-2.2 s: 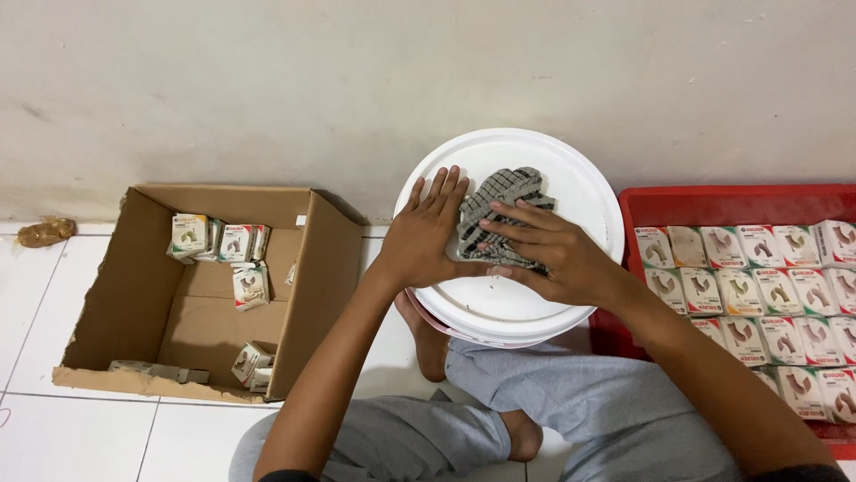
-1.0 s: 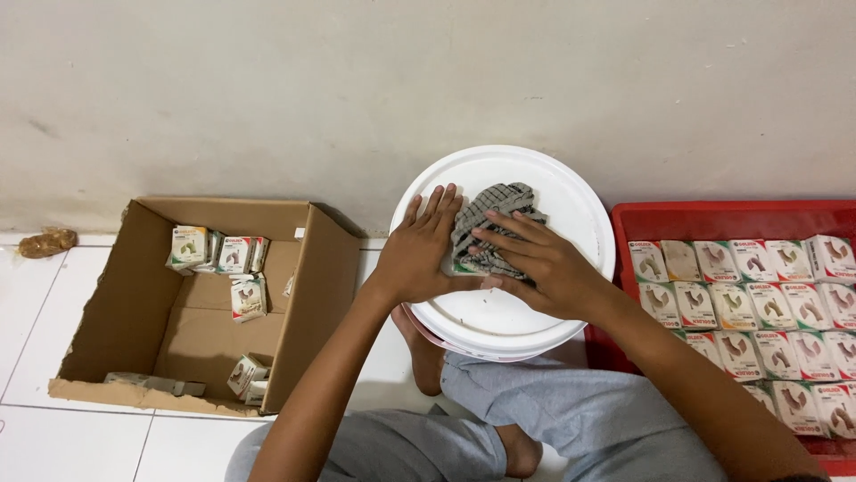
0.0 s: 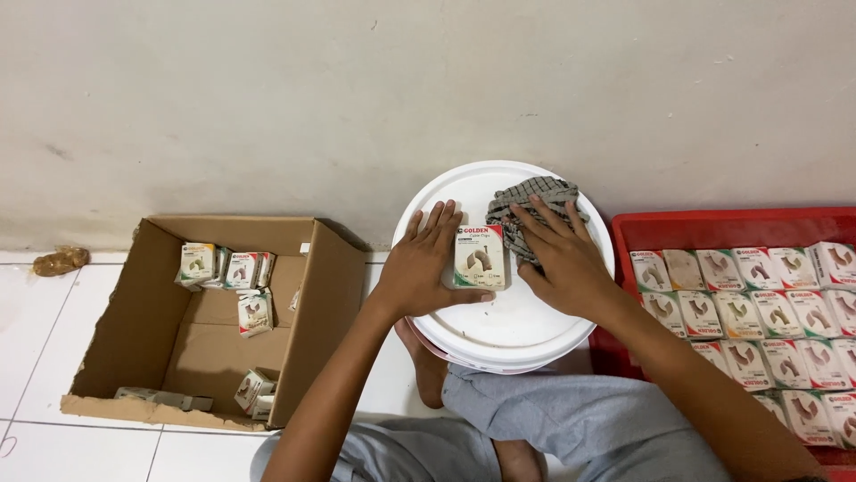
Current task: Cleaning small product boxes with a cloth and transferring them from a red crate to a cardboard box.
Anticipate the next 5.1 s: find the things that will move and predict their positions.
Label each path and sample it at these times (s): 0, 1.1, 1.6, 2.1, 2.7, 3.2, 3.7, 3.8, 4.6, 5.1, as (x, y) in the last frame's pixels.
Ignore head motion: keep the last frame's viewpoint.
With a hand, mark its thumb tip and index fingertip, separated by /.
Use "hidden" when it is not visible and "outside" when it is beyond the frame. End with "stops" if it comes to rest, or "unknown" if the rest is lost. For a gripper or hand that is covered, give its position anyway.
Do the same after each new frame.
gray checkered cloth: (532, 214) (493, 217) stops
small Golden cable clips box: (479, 256) (490, 242) (604, 231) (755, 290) (719, 313) (682, 297) (674, 297) (674, 297) hidden hidden
left hand: (488, 299)/(460, 217) (485, 291)/(448, 194) (591, 280)/(545, 183) (711, 327)/(708, 252) (678, 346)/(678, 291) (650, 331)/(648, 280) (636, 323)/(638, 266) (648, 329)/(655, 269) (473, 317)/(479, 258) (418, 326)/(410, 267)
right hand: (520, 260)/(516, 226) (491, 284)/(517, 192) (594, 277)/(634, 186) (728, 328)/(776, 274) (698, 351)/(721, 304) (664, 332)/(669, 289) (649, 316)/(667, 273) (655, 321)/(676, 279) (483, 315)/(486, 268) (444, 310)/(440, 267)

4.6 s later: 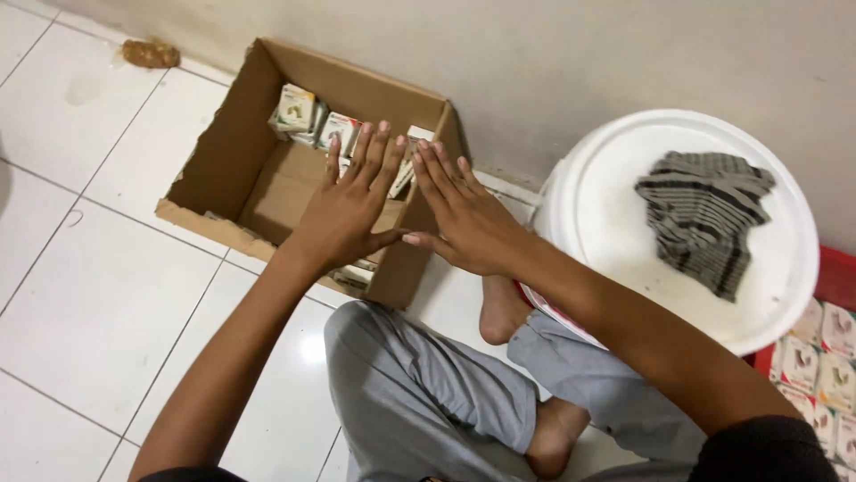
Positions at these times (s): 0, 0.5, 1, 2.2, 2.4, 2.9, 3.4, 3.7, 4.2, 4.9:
gray checkered cloth: (704, 217) (704, 217) (704, 217) (704, 217) (704, 217) (704, 217) (704, 217) (704, 217) (704, 217) (466, 91)
small Golden cable clips box: outside outside (322, 231) (184, 244) (170, 242) (149, 244) (161, 271) (185, 276) (199, 299) (308, 290)
left hand: (402, 236)/(403, 139) (365, 234)/(351, 152) (347, 258)/(338, 228) (312, 242)/(267, 217) (323, 232)/(278, 212) (333, 216)/(289, 200) (314, 234)/(272, 207) (321, 248)/(283, 204) (392, 245)/(358, 173) (424, 247)/(379, 155)
right hand: (409, 238)/(416, 158) (380, 219)/(371, 153) (387, 251)/(364, 188) (315, 243)/(290, 200) (316, 232)/(290, 194) (321, 218)/(295, 178) (303, 234)/(289, 182) (325, 240)/(319, 173) (413, 230)/(405, 149) (469, 169)/(464, 136)

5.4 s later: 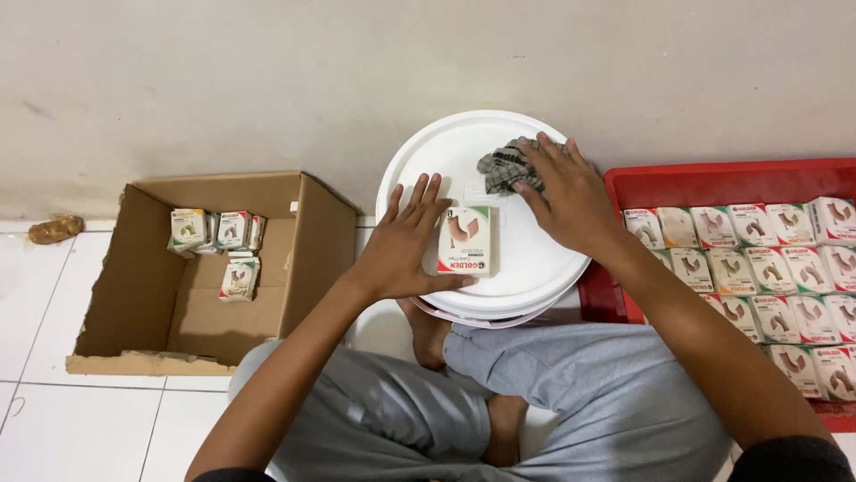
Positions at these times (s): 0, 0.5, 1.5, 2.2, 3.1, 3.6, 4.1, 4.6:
gray checkered cloth: (519, 167) (486, 207) (477, 202) (472, 208) (482, 199) (472, 209) (465, 226) (472, 214)
left hand: (469, 283)/(449, 203) (461, 289)/(445, 201) (466, 280)/(449, 188) (469, 271)/(438, 174) (469, 271)/(446, 181) (467, 270)/(449, 174) (452, 265)/(447, 170) (466, 274)/(443, 173)
right hand: (520, 185)/(522, 153) (480, 242)/(463, 211) (480, 232)/(466, 195) (469, 247)/(453, 219) (479, 229)/(466, 199) (472, 246)/(457, 217) (481, 251)/(454, 241) (469, 250)/(453, 222)

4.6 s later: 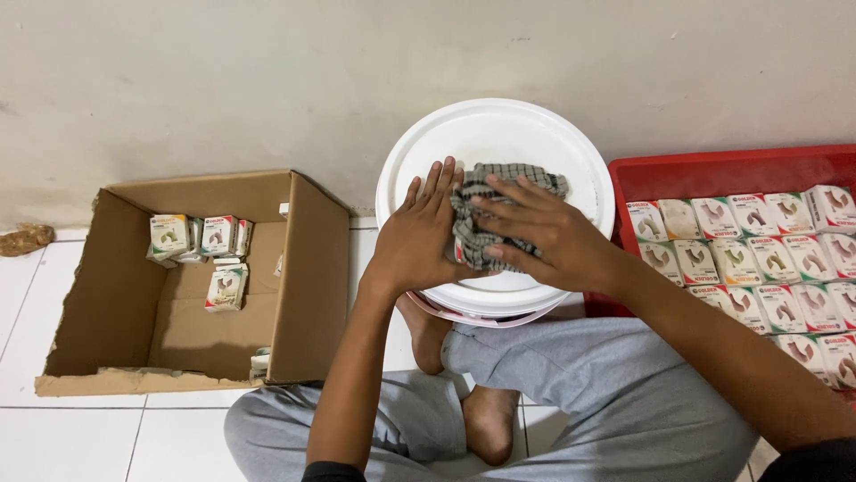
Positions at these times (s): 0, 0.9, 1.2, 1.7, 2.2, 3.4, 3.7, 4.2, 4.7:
left hand: (483, 277)/(458, 170) (475, 277)/(456, 178) (491, 282)/(456, 182) (493, 281)/(458, 186) (480, 280)/(458, 182) (465, 272)/(456, 176) (495, 279)/(458, 179) (490, 278)/(458, 179) (463, 271)/(457, 176)
right hand: (491, 252)/(472, 223) (489, 254)/(471, 227) (494, 247)/(475, 210) (496, 244)/(479, 208) (495, 257)/(473, 224) (493, 272)/(470, 240) (501, 234)/(484, 195) (495, 246)/(478, 211) (494, 272)/(471, 243)

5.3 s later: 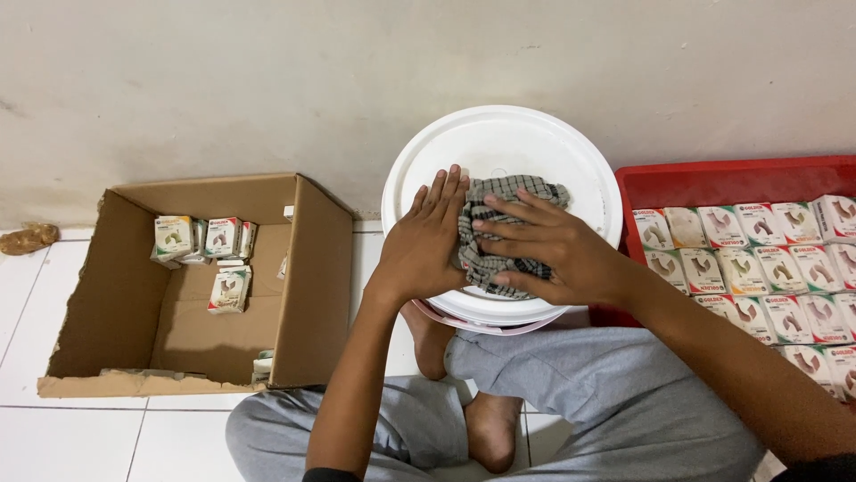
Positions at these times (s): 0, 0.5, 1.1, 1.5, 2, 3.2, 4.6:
gray checkered cloth: (510, 230) (520, 219) (524, 212) (508, 227) (511, 223) (525, 213) (523, 215)
left hand: (469, 276)/(463, 178) (496, 282)/(464, 180) (499, 279)/(462, 178) (475, 273)/(462, 176) (487, 280)/(461, 176) (499, 279)/(465, 177) (503, 272)/(468, 174)
right hand: (497, 278)/(475, 245) (501, 248)/(484, 209) (505, 234)/(489, 194) (497, 268)/(475, 239) (497, 260)/(477, 229) (507, 234)/(492, 198) (507, 243)/(490, 206)

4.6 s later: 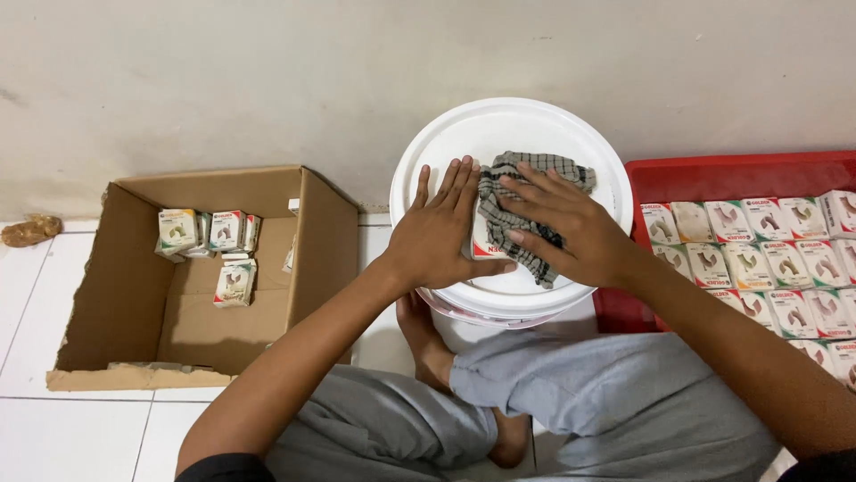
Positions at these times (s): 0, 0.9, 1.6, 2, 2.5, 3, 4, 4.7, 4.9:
gray checkered cloth: (532, 212) (518, 224) (535, 204) (576, 164) stops
small Golden cable clips box: (492, 230) (480, 245) (496, 235) (494, 231) (489, 227) (487, 227) (493, 224) (483, 216) (484, 217)
left hand: (510, 269)/(476, 170) (494, 276)/(471, 178) (499, 277)/(471, 183) (498, 275)/(470, 182) (485, 278)/(460, 169) (469, 272)/(456, 183) (476, 220)/(447, 219) (470, 258)/(447, 203) (477, 268)/(441, 189)
right hand: (515, 240)/(498, 202) (509, 274)/(485, 241) (523, 229)/(504, 203) (511, 247)/(487, 206) (519, 259)/(507, 180) (516, 269)/(504, 186) (529, 222)/(527, 254) (509, 253)/(507, 181) (521, 259)/(513, 180)

